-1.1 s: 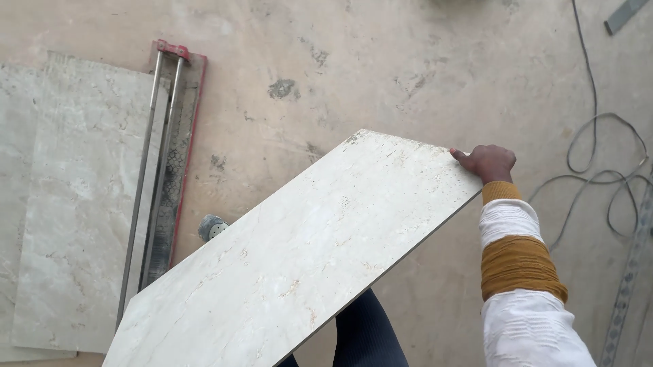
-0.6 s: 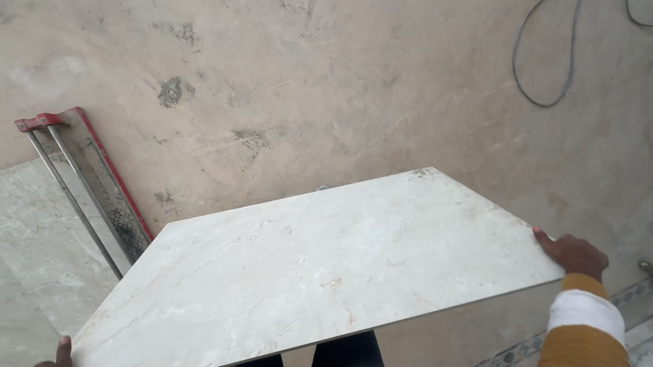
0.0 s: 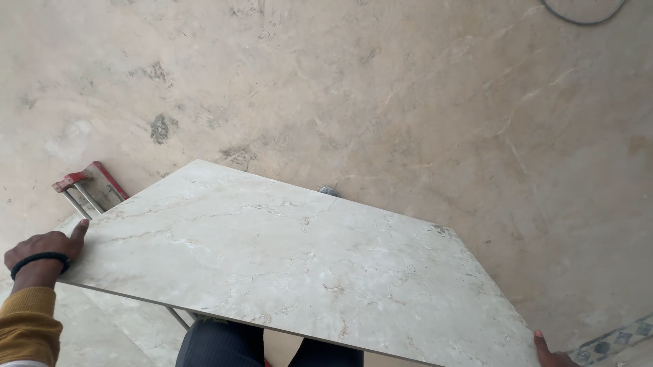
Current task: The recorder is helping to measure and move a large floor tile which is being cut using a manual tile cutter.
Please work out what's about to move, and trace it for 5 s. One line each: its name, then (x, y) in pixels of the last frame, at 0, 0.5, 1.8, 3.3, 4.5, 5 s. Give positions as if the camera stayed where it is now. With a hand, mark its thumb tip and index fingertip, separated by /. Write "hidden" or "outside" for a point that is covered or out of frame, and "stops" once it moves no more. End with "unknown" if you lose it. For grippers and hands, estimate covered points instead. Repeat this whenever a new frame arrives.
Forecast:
large cream marble-patterned floor tile: (301, 257) (313, 240) (318, 234) hidden (348, 161) (345, 156)
left hand: (86, 226)/(62, 252) (78, 211)/(48, 235) (96, 196)/(64, 217) unknown
right hand: (543, 321)/(564, 340) (529, 308)/(540, 335) (533, 310)/(544, 335) unknown

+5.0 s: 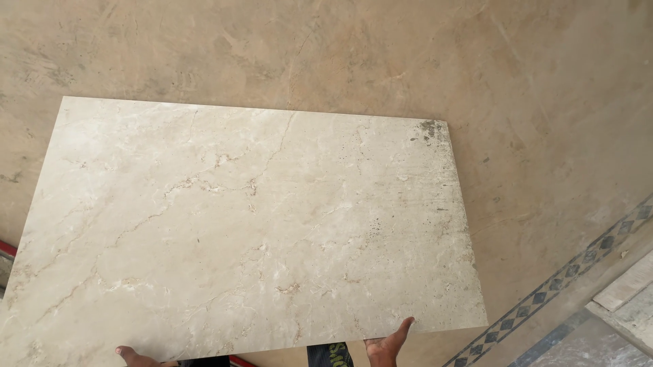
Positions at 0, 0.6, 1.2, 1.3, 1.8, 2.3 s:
large cream marble-patterned floor tile: (255, 219) (266, 240) (238, 259) (225, 256) (227, 249) (227, 249)
right hand: (415, 318)/(396, 313) (440, 319)/(423, 316) (408, 245)/(395, 242) (391, 227)/(378, 227) (377, 252)/(378, 262) outside

